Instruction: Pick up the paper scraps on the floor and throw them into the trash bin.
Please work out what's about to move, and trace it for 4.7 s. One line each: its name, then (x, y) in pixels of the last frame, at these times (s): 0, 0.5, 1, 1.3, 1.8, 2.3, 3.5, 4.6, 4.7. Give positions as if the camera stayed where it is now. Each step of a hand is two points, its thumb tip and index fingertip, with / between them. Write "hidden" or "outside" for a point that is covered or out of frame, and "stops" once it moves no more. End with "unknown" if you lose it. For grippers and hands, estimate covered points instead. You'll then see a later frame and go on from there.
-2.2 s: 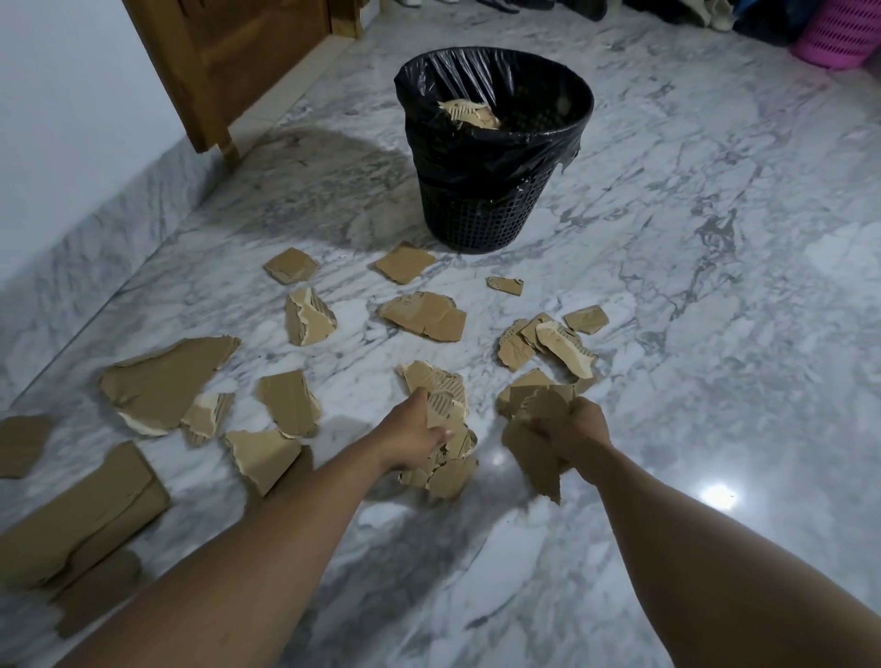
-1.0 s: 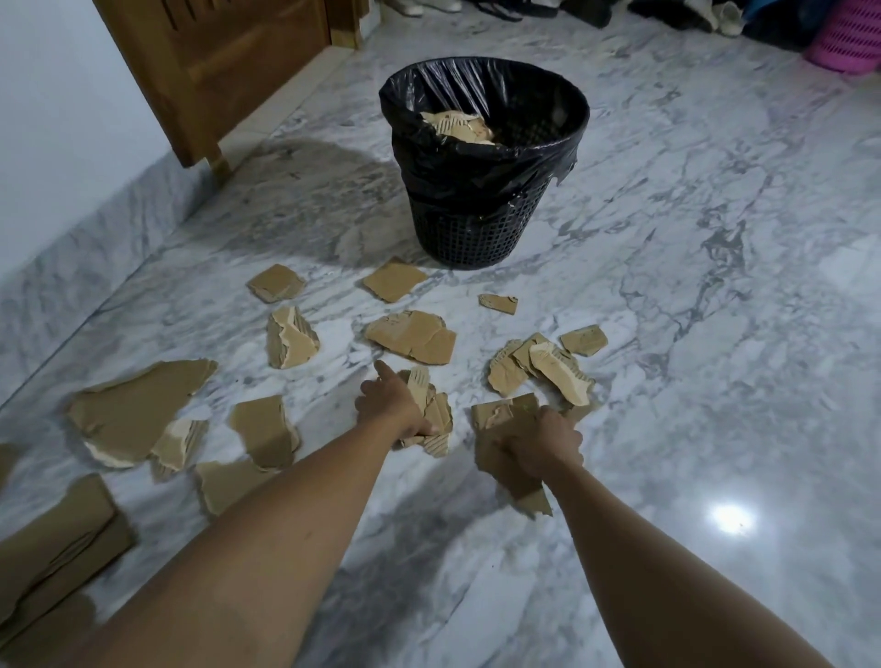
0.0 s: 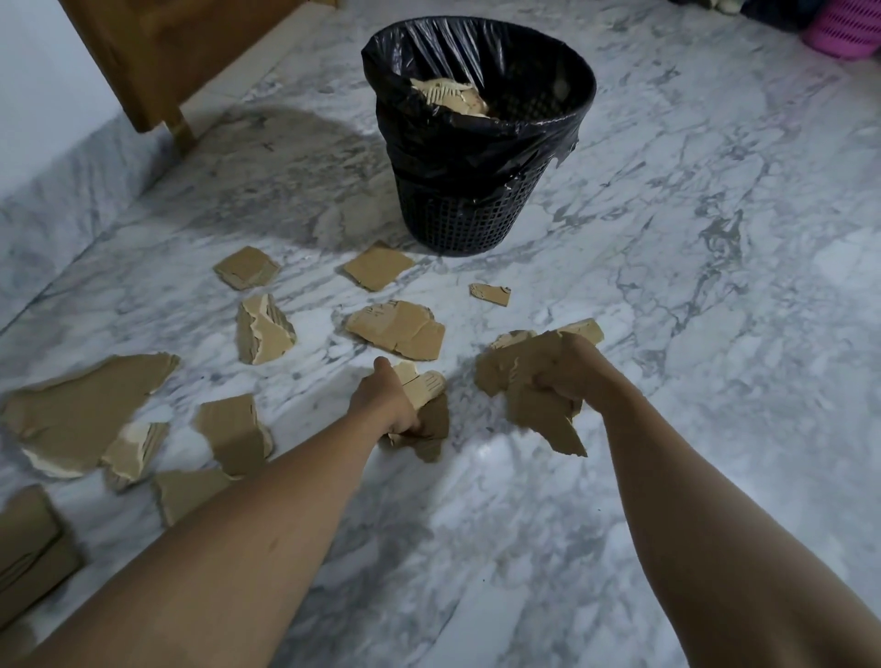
bunch of printed cardboard scraps: (421, 408) (423, 406) (425, 408) (425, 408) (429, 410) (430, 407) (427, 73) hidden hidden
bunch of brown cardboard scraps: (534, 388) (524, 383) (538, 346) (497, 380) (556, 357) (513, 379) (488, 85) hidden hidden
stack of curled cardboard scraps: (501, 354) (493, 353) (551, 308) (506, 330) (566, 315) (523, 332) hidden hidden hidden
small cardboard scrap: (582, 331) (582, 331) (582, 331) (582, 331) (620, 339) hidden hidden hidden hidden
left hand: (423, 429)/(389, 375) (436, 432)/(390, 380) (439, 433)/(391, 380) (412, 425)/(388, 371) (428, 432)/(393, 377) (432, 424)/(397, 387) (442, 95)/(394, 86) outside outside
right hand: (540, 378)/(546, 362) (520, 362)/(542, 366) (550, 324)/(551, 326) (501, 355)/(520, 363) (553, 324)/(611, 338) (503, 367)/(529, 372) (483, 105)/(509, 76) outside outside

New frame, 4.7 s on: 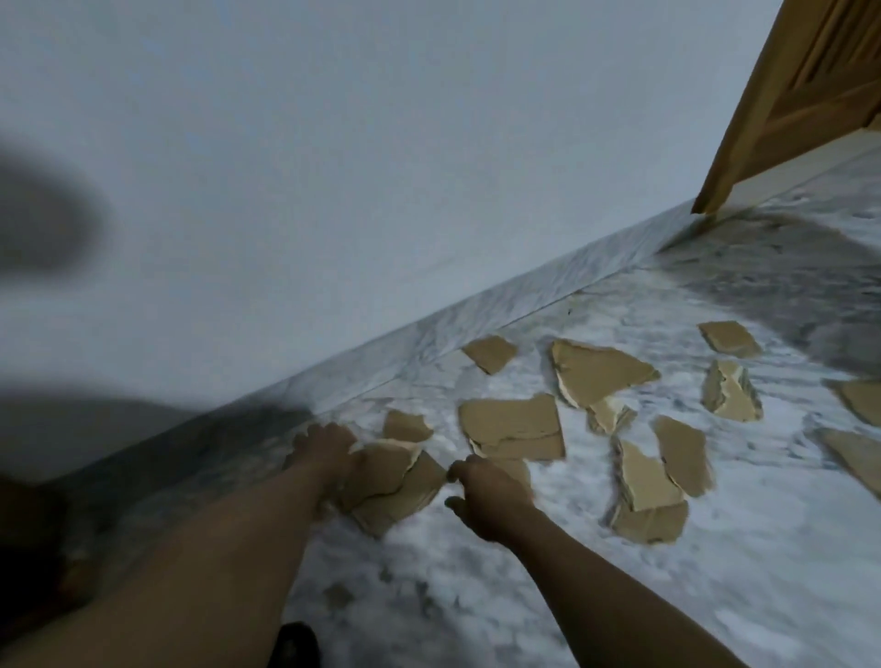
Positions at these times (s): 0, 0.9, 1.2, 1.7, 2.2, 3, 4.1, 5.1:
torn pale-edged cardboard scraps: (377, 470) (376, 452) (352, 441) (359, 442) (367, 441) (430, 430) (514, 444) (440, 433)
corrugated cardboard scrap: (403, 497) (395, 523) (410, 527) (414, 519) (437, 496) (463, 492) (494, 523) (503, 455)
left hand: (370, 439)/(350, 447) (388, 457)/(372, 445) (361, 460)/(340, 424) (357, 458)/(317, 395) (388, 448)/(362, 454) (443, 445)/(423, 415) (526, 467)/(515, 417) (451, 422)/(427, 410)
right hand: (445, 494)/(449, 471) (392, 526)/(414, 459) (400, 524)/(415, 493) (416, 542)/(425, 501) (433, 493)/(444, 482) (465, 519)/(473, 463) (501, 550)/(514, 511) (490, 440)/(515, 436)

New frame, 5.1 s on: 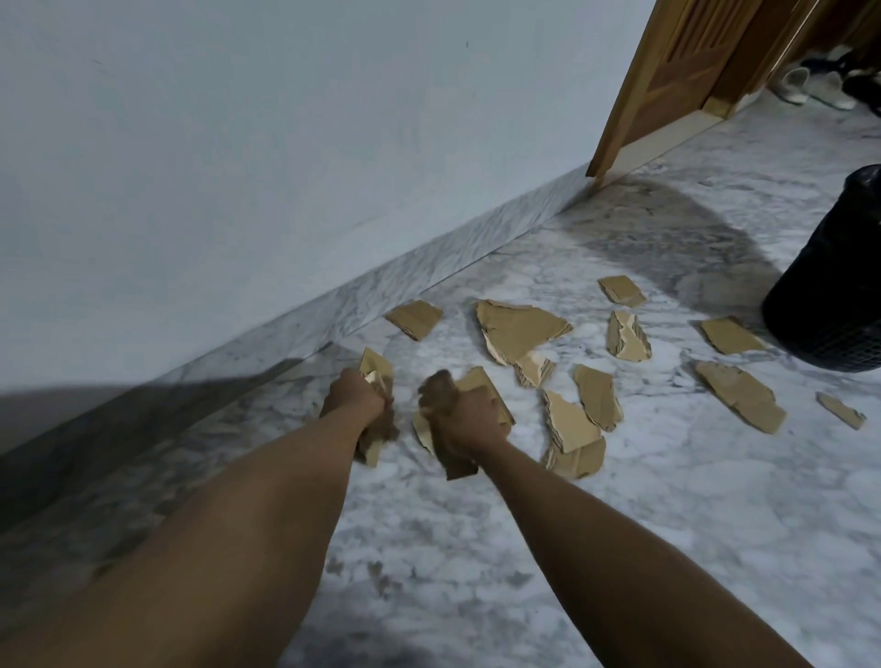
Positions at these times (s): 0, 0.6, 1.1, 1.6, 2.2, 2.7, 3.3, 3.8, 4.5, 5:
large triangular cardboard piece: (518, 331) (518, 331) (518, 331) (518, 331) (518, 331) (518, 331) (518, 331) (518, 331) (575, 329) (471, 314)
oblong cardboard scrap: (596, 395) (596, 395) (596, 395) (596, 395) (596, 395) (604, 382) (604, 377) (604, 372) hidden hidden
tapered cardboard scrap: (570, 423) (570, 423) (592, 404) (615, 384) hidden hidden hidden hidden hidden hidden
rounded cardboard scrap: (577, 459) (577, 459) (577, 459) (577, 459) (531, 484) hidden hidden hidden hidden hidden
large rectangular cardboard piece: (475, 402) (432, 432) (522, 437) (539, 394) (522, 451) (549, 380) (547, 384) (612, 388) (557, 400) (489, 367)
torn pale-edged cardboard scraps: (374, 406) (394, 394) (444, 426) (443, 439) (486, 337) (504, 341) (516, 348) (511, 346) (529, 340) (424, 324)
corrugated cardboard scrap: (445, 420) (475, 420) (564, 426) (599, 372) hidden hidden hidden hidden hidden hidden
left hand: (386, 394)/(357, 384) (408, 398)/(381, 382) (461, 419)/(429, 404) (462, 421)/(425, 414) (509, 332)/(475, 312) (526, 340)/(499, 325) (530, 357)/(510, 343) (519, 354)/(505, 338) (547, 335)/(525, 303) (455, 306)/(426, 294)
right hand: (432, 407)/(455, 399) (458, 426)/(481, 408) (568, 411)/(577, 425) (574, 395)/(575, 405) (569, 435)/(569, 441) (598, 374)/(598, 393) (591, 383)/(594, 383) (638, 383)/(629, 397) (574, 391)/(579, 396) (505, 351)/(511, 358)

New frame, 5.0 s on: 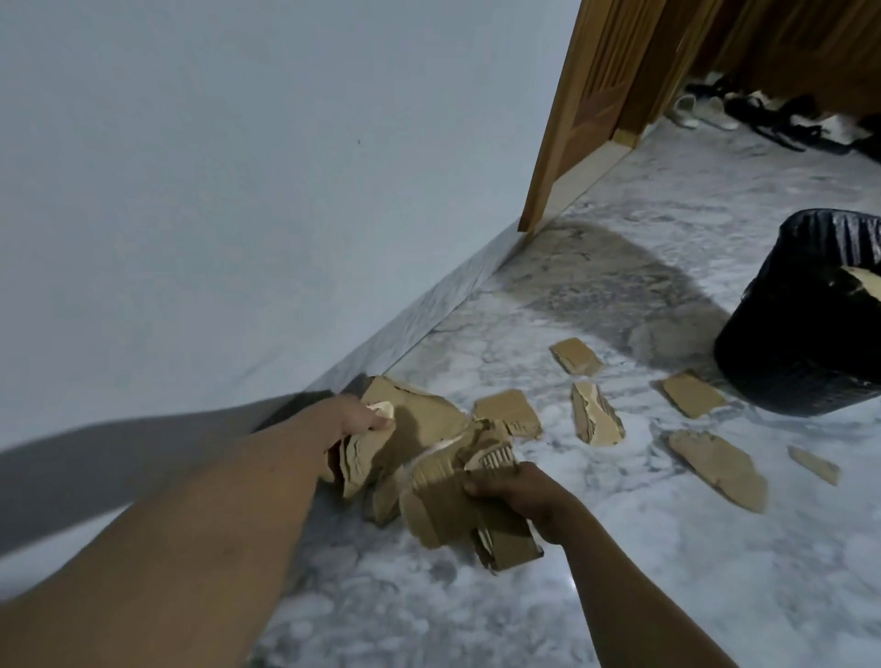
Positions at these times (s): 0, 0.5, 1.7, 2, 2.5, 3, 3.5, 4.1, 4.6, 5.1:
wide creased cardboard scrap: (719, 468) (719, 468) (719, 468) (719, 468) (719, 468) (719, 468) (719, 468) (719, 468) (719, 468) (675, 438)
large triangular cardboard piece: (417, 420) (426, 437) (534, 345) (645, 283) (857, 67) (832, 235) (807, 238) (827, 243) (820, 241) (820, 241)
large rectangular cardboard piece: (447, 499) (483, 470) (585, 391) (698, 338) outside outside outside outside hidden hidden
torn pale-edged cardboard scraps: (362, 449) (374, 450) (515, 402) (616, 341) (824, 154) (880, 261) (855, 262) hidden hidden hidden
left hand: (396, 425)/(360, 404) (401, 438)/(362, 403) (517, 391)/(512, 382) (644, 336)/(623, 335) outside/(826, 175) outside/(851, 252) (860, 272)/(840, 231) outside/(858, 243) (721, 352)/(686, 347) (592, 396)/(598, 393)
right hand: (465, 489)/(472, 486) (499, 469)/(506, 467) (597, 418)/(580, 421) (717, 360)/(719, 368) outside outside outside outside (738, 437)/(758, 436) (682, 429)/(691, 432)

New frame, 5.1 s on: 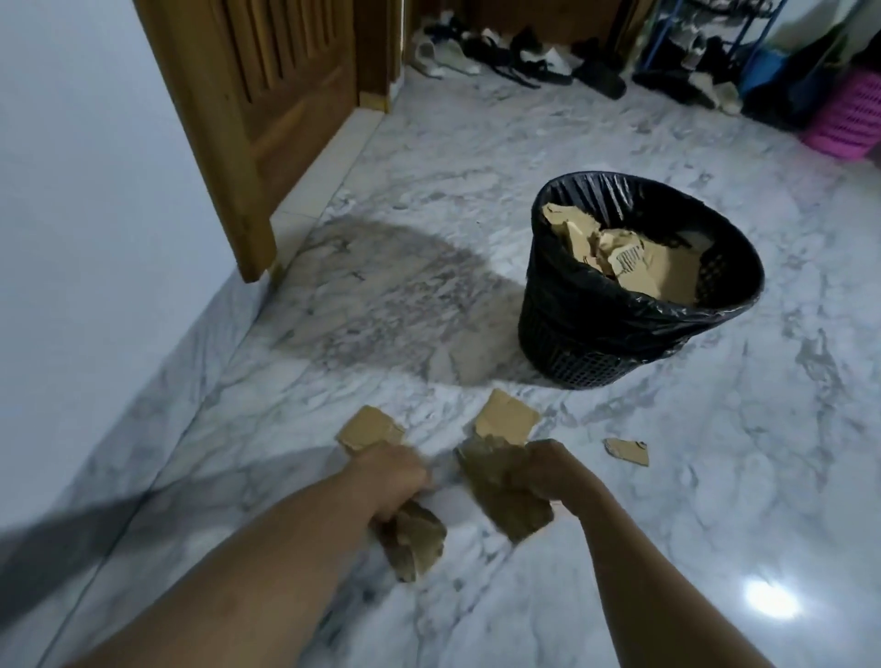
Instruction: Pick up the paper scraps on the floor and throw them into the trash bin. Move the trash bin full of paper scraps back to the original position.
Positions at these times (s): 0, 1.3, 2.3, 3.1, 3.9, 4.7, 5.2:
black trash bin with liner: (630, 280) (630, 280) (630, 280) (630, 280) (633, 246) outside outside
small cardboard strip: (628, 450) (682, 477) hidden hidden hidden hidden hidden
flat square cardboard scrap: (505, 417) (598, 420) hidden hidden hidden hidden hidden
peeled cardboard scrap: (412, 539) (490, 443) (498, 442) hidden hidden hidden hidden
wide creased cardboard scrap: (504, 486) (598, 454) (541, 479) (676, 266) hidden hidden hidden
large triangular cardboard piece: (569, 222) (569, 222) (569, 222) hidden (575, 201) outside outside
left hand: (397, 495)/(405, 484) (489, 458)/(470, 425) (499, 460)/(490, 430) (651, 196)/(584, 147) (565, 241)/(549, 190) unknown
right hand: (505, 482)/(517, 471) (619, 457)/(628, 442) (552, 472)/(556, 460) (727, 246)/(737, 256) (696, 295)/(748, 250) unknown

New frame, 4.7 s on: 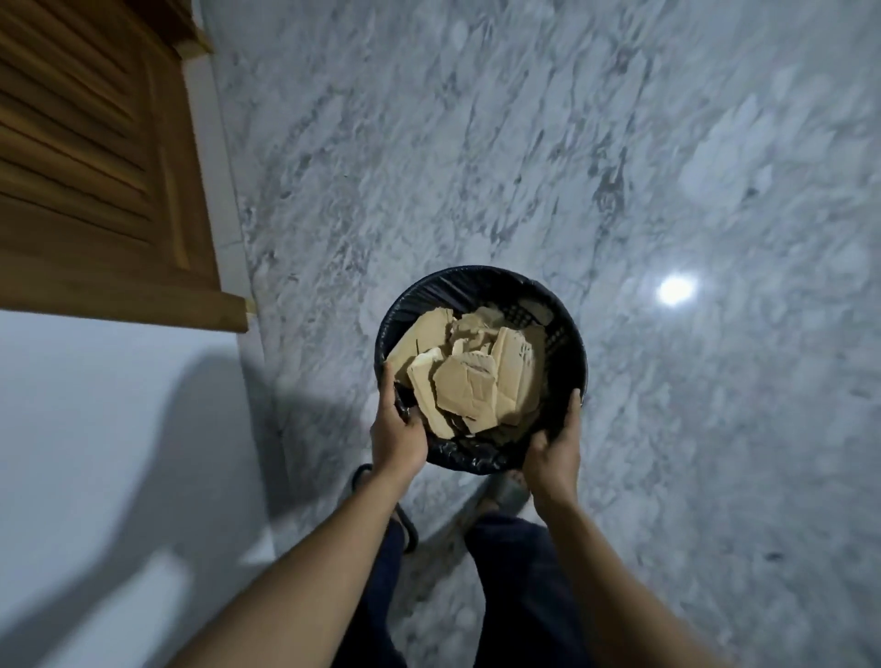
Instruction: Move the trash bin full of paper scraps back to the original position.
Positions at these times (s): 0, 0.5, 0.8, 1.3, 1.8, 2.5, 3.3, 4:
black trash bin with liner: (480, 369) (560, 111) outside outside outside outside outside outside
large triangular cardboard piece: (418, 342) (456, 69) outside outside outside outside outside outside
left hand: (420, 410)/(390, 358) (447, 171)/(413, 84) outside outside outside outside outside outside
right hand: (541, 444)/(573, 387) (646, 212)/(714, 110) outside outside outside outside outside outside

